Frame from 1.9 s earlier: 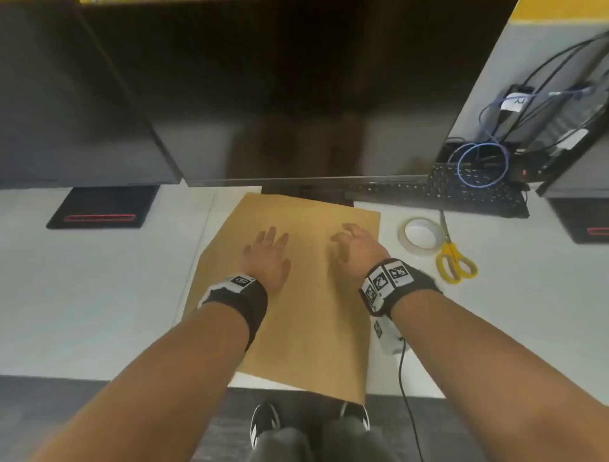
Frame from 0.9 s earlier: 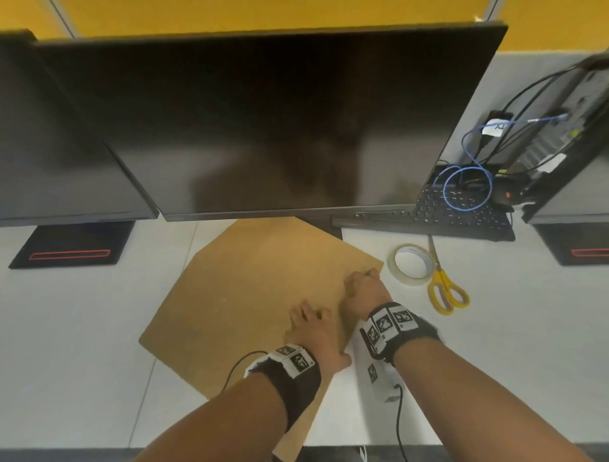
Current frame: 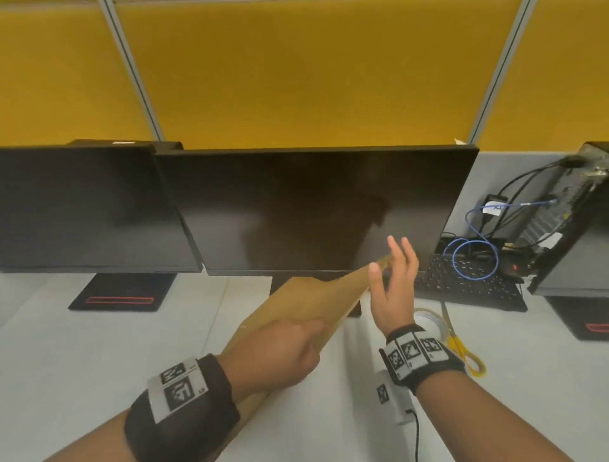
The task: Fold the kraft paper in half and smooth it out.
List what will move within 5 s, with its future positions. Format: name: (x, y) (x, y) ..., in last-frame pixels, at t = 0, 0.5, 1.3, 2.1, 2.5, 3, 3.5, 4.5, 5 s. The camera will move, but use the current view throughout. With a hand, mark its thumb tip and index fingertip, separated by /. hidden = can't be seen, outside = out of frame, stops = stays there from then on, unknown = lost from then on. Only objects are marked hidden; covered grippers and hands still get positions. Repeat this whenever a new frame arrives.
brown kraft paper envelope: (290, 319) (284, 314) (282, 250) (303, 313) (295, 311) (305, 357) (311, 385) (315, 395) (321, 396)
left hand: (312, 341)/(323, 341) (236, 271)/(270, 260) (210, 283)/(216, 270) (240, 233)/(216, 202) (214, 250)/(216, 245) (225, 292)/(222, 287) (222, 303)/(237, 308) (305, 369)/(309, 346) (315, 360)/(316, 337)
right hand: (376, 264)/(387, 238) (360, 196)/(378, 180) (367, 216)/(424, 171) (339, 224)/(332, 197) (359, 239)/(367, 219) (391, 292)/(400, 291) (392, 324)/(381, 318) (340, 362)/(331, 345) (362, 342)/(359, 334)

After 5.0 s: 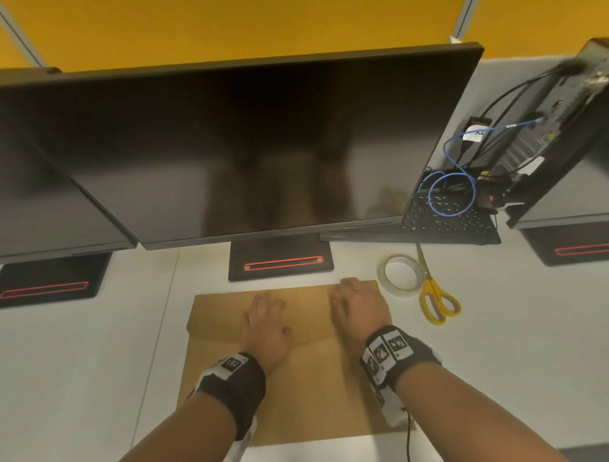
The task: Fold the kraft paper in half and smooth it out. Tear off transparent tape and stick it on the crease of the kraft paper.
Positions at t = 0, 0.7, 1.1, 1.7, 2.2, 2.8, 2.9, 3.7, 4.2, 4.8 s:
roll of transparent tape: (402, 274) (384, 262) (332, 278) (305, 275) (311, 272) (327, 286) (329, 285) (319, 304) (303, 298) (279, 307)
left hand: (287, 326)/(286, 300) (331, 292)/(335, 272) (331, 283)/(333, 251) (305, 292)/(302, 267) (315, 288)/(309, 265) (327, 284)/(327, 289) (333, 280)/(326, 290) (338, 279)/(329, 269) (316, 281)/(298, 303) (284, 279)/(267, 307)
right hand: (336, 300)/(332, 291) (383, 277)/(379, 270) (326, 281)/(321, 266) (324, 279)/(325, 264) (331, 274)/(332, 260) (355, 272)/(352, 274) (363, 274)/(359, 276) (366, 274)/(371, 282) (365, 271)/(373, 281) (371, 275)/(380, 287)

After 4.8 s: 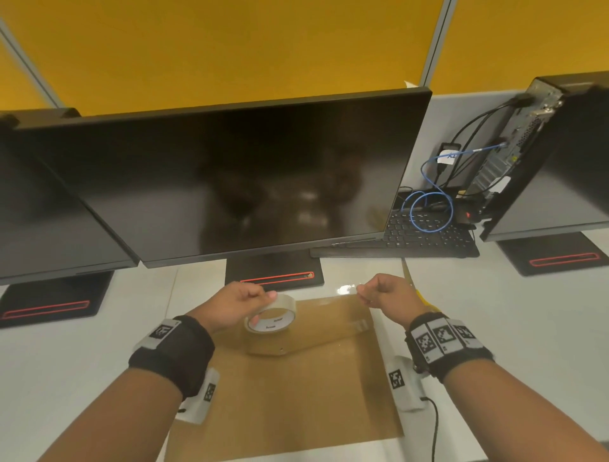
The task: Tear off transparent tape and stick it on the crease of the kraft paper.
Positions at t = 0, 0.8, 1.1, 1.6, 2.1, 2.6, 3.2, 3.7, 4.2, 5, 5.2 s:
roll of transparent tape: (270, 315) (243, 318) (224, 325) (232, 360) (239, 367) (254, 369) hidden hidden hidden hidden hidden
left hand: (275, 291)/(259, 318) (257, 296)/(239, 313) (251, 306)/(232, 319) (261, 337)/(265, 336) (271, 348)/(263, 342) (274, 356)/(259, 357) (275, 350)/(266, 353) (277, 349)/(269, 353) stops
right hand: (356, 287)/(364, 297) (366, 285)/(374, 295) (366, 287)/(373, 297) (366, 309)/(377, 316) (369, 321)/(381, 328) (372, 328)/(384, 333) (373, 326)/(383, 334) (373, 330)/(381, 336) (372, 330)/(381, 327) (311, 371)/(286, 362) (310, 372)/(283, 366)

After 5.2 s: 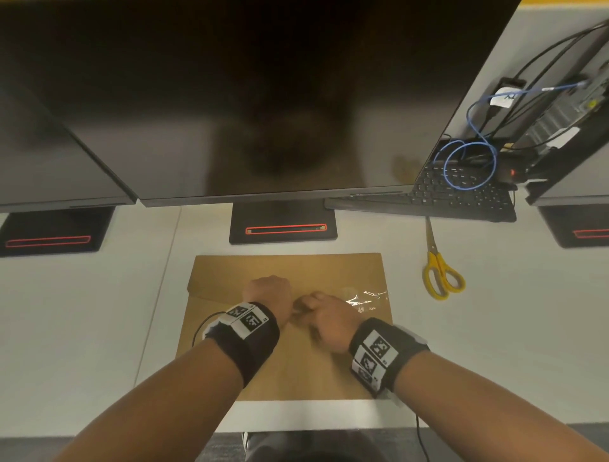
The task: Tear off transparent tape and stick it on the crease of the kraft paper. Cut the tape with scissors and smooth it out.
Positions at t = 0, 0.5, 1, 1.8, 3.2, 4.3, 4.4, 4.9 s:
yellow-handled scissors: (436, 260) (436, 260) (436, 260) (436, 260) (436, 260) (435, 254) (436, 257) (386, 272)
left hand: (279, 299)/(276, 303) (276, 298)/(275, 304) (281, 300)/(275, 303) (279, 301)/(274, 305) (345, 333)/(334, 296) (339, 282)/(344, 264) (339, 283)/(344, 264) (334, 279)/(330, 256)
right hand: (315, 326)/(287, 317) (335, 322)/(309, 307) (365, 307)/(343, 297) (383, 311)/(364, 296) (358, 311)/(334, 291) (432, 271)/(434, 251) (427, 274)/(433, 253) (379, 283)/(373, 259)

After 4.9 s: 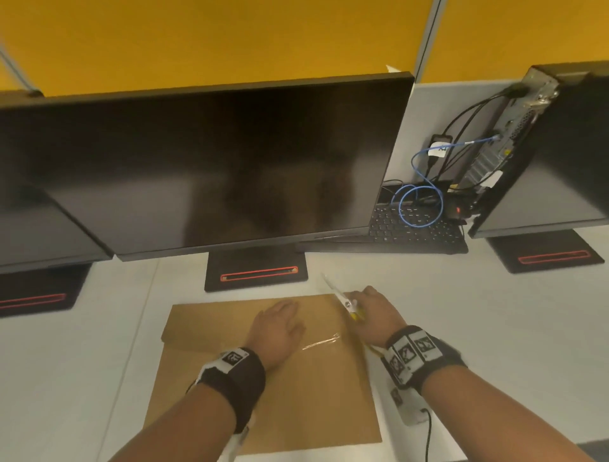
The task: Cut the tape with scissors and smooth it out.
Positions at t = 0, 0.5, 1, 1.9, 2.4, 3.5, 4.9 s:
roll of transparent tape: (229, 384) (229, 384) (229, 398) (224, 376) (225, 372) (224, 375) (253, 340)
yellow-handled scissors: (352, 309) (267, 351) (301, 341) (305, 362) (301, 359) (299, 363) (349, 292)
left hand: (304, 319)/(300, 297) (241, 307)/(240, 323) (273, 360)/(249, 343) (249, 382)/(251, 357) (248, 381)/(249, 339) (249, 378)/(255, 357) (272, 330)/(269, 317)
right hand: (347, 320)/(341, 297) (275, 360)/(261, 334) (313, 354)/(298, 332) (327, 369)/(301, 349) (320, 352)/(296, 343) (316, 358)/(290, 348) (371, 298)/(350, 287)

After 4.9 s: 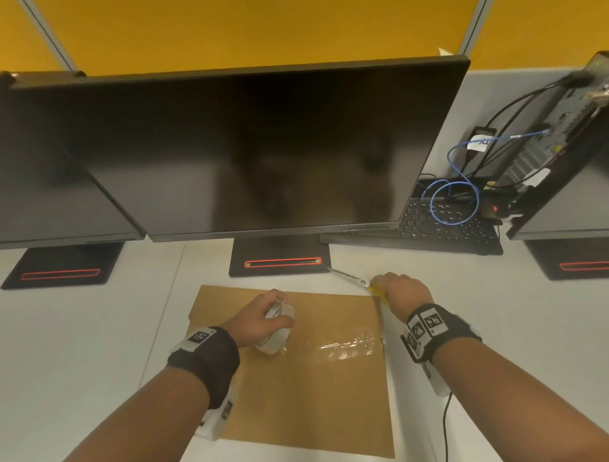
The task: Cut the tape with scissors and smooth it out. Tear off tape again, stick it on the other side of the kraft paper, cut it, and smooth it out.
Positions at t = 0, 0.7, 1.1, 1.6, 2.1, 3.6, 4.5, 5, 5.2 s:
roll of transparent tape: (275, 328) (264, 332) (258, 324) (229, 317) (225, 322) hidden (165, 316) stops
left hand: (294, 319)/(292, 306) (282, 327)/(282, 309) (272, 320)/(255, 320) (244, 307)/(228, 313) (244, 316)/(225, 317) (249, 321)/(229, 327) (202, 323)/(196, 330) (199, 324)/(198, 330) (203, 322)/(199, 325)
right hand: (396, 295)/(374, 282) (278, 303)/(279, 303) (275, 296)/(275, 300) (278, 310)/(272, 318) (285, 342)/(281, 350) (273, 369)/(252, 341) (252, 354)/(235, 331) (244, 361)/(219, 333) (242, 359)/(221, 329)

